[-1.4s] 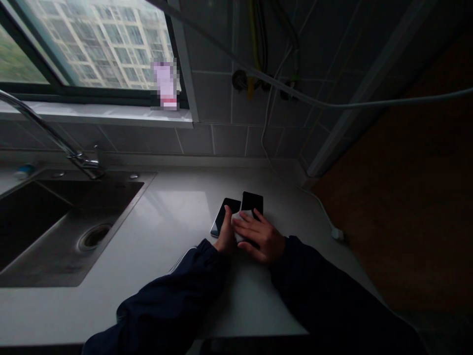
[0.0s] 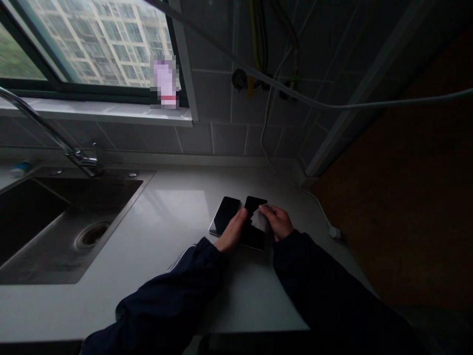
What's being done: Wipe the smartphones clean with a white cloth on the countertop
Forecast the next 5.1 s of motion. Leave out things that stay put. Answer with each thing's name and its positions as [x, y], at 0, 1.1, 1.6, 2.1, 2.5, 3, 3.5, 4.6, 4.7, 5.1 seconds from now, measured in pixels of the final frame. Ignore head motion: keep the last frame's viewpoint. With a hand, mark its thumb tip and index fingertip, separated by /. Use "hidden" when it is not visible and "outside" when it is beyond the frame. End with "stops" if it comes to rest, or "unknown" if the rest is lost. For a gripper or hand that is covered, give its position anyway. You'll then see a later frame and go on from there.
small white cloth: [259, 219] [263, 216] [260, 218] [259, 216] [259, 216] [276, 193] [253, 211] [256, 210] stops
right hand: [258, 205]/[259, 210] [262, 204]/[263, 210] [260, 204]/[258, 206] [262, 204]/[259, 205] [262, 204]/[259, 205] [275, 196]/[272, 190] [247, 222]/[249, 206] [252, 216]/[252, 207] stops

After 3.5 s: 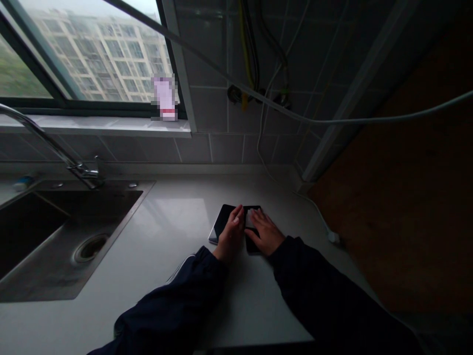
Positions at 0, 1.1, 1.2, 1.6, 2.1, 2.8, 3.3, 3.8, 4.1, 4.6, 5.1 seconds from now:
silver-edged smartphone: [223, 224] [223, 224] [223, 224] [226, 223] [228, 223] [237, 218] [244, 220] [243, 226] [247, 225] [242, 224] [244, 229]
small white cloth: [252, 218] [255, 217] [255, 218] [256, 217] [257, 216] [254, 224] [255, 228] [259, 226] [262, 212] [241, 215] [242, 215]
left hand: [238, 219]/[242, 207] [244, 223]/[246, 214] [243, 222]/[244, 215] [240, 224]/[233, 207] [233, 226]/[231, 205] [245, 226]/[234, 202] [248, 228]/[240, 205] [235, 213]/[248, 209] [234, 213]/[248, 206] [233, 212]/[248, 209] [237, 215]/[250, 212]
right hand: [246, 229]/[248, 214] [251, 223]/[251, 214] [252, 222]/[251, 213] [253, 222]/[250, 214] [255, 222]/[252, 217] [250, 219]/[248, 220] [248, 220]/[249, 224] [252, 215]/[254, 218] [263, 208]/[266, 209] [242, 239]/[237, 222] [240, 239]/[238, 215]

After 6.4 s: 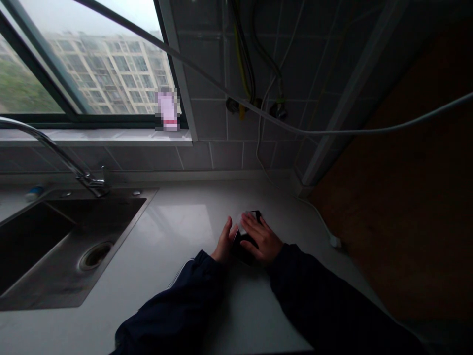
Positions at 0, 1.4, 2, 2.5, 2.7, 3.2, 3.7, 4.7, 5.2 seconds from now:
right hand: [240, 245]/[237, 222] [241, 243]/[239, 222] [242, 244]/[236, 224] [244, 239]/[241, 217] [243, 240]/[242, 217] [235, 260]/[230, 232] [240, 244]/[238, 221] stops

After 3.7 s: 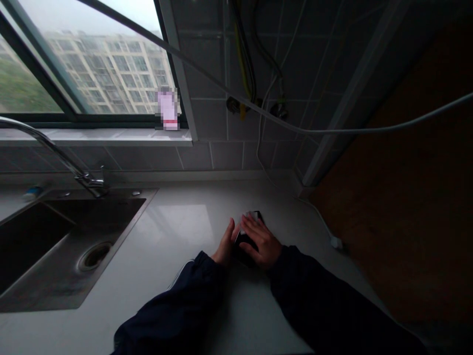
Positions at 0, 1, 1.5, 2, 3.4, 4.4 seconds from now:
silver-edged smartphone: [246, 241] [246, 240] [246, 240] [244, 238] [238, 230] [239, 233]
small white cloth: [246, 223] [248, 222] [246, 223] [242, 226] [237, 243] [236, 241]
left hand: [233, 218]/[250, 217] [233, 217]/[250, 215] [232, 217]/[248, 215] [231, 218]/[249, 218] [219, 215]/[240, 212] [220, 215]/[240, 212]
right hand: [241, 245]/[239, 222] [243, 243]/[239, 223] [242, 243]/[240, 220] [238, 252]/[236, 226] [242, 258]/[234, 254] [239, 262]/[230, 246]

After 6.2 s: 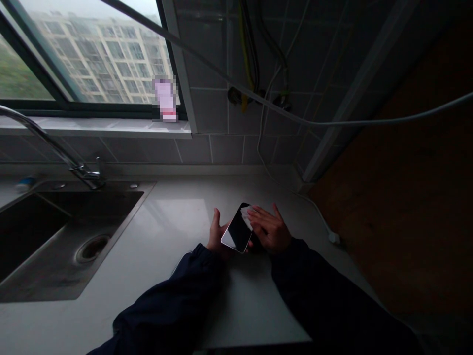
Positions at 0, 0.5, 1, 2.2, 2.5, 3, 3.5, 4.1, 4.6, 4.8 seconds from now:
silver-edged smartphone: [239, 228] [240, 231] [241, 235] [245, 236] [245, 237] [243, 236] [244, 237] [245, 236] [241, 230] [239, 230]
small white cloth: [249, 216] [252, 213] [236, 233] [250, 216] [246, 220] [238, 236] [238, 235] [246, 219] [234, 237] [234, 242]
left hand: [220, 209]/[250, 213] [224, 209]/[252, 213] [225, 211]/[251, 218] [231, 211]/[256, 215] [232, 211]/[255, 217] [229, 212]/[248, 220] [230, 212]/[250, 222] [232, 211]/[255, 217] [226, 210]/[249, 214] [222, 211]/[247, 210]
right hand: [252, 225]/[244, 221] [251, 224]/[245, 210] [238, 256]/[230, 235] [247, 229]/[241, 217] [244, 233]/[239, 219] [238, 252]/[228, 239] [240, 244]/[230, 236] [246, 231]/[237, 220] [234, 258]/[226, 239] [235, 264]/[225, 247]

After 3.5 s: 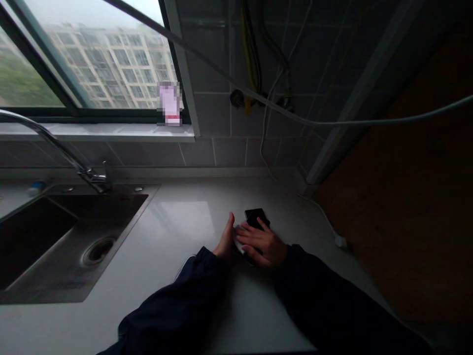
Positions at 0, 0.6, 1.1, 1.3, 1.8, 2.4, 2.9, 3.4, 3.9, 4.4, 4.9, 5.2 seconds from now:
silver-edged smartphone: [248, 240] [249, 239] [245, 232] [242, 232] [249, 240] [242, 233] [242, 230] [242, 228] [243, 230] [245, 233] [244, 232] [248, 238]
small white cloth: [242, 238] [250, 221] [238, 239] [238, 245] [253, 213] [237, 244] [256, 214] [242, 235] [251, 218] [252, 217] [238, 237] [248, 216]
left hand: [233, 214]/[253, 224] [235, 213]/[259, 219] [229, 213]/[252, 216] [225, 213]/[251, 212] [235, 213]/[257, 213] [224, 212]/[249, 213] [223, 212]/[254, 215] [223, 211]/[249, 214] [226, 211]/[251, 214] [227, 212]/[253, 214] [225, 211]/[250, 215] [230, 212]/[254, 213]
right hand: [244, 247]/[234, 238] [250, 233]/[241, 222] [238, 261]/[229, 242] [239, 268]/[229, 250] [253, 229]/[246, 214] [242, 266]/[232, 251] [259, 224]/[251, 215] [248, 251]/[239, 242] [253, 234]/[244, 221] [252, 232]/[245, 217] [242, 258]/[233, 237] [244, 246]/[242, 218]

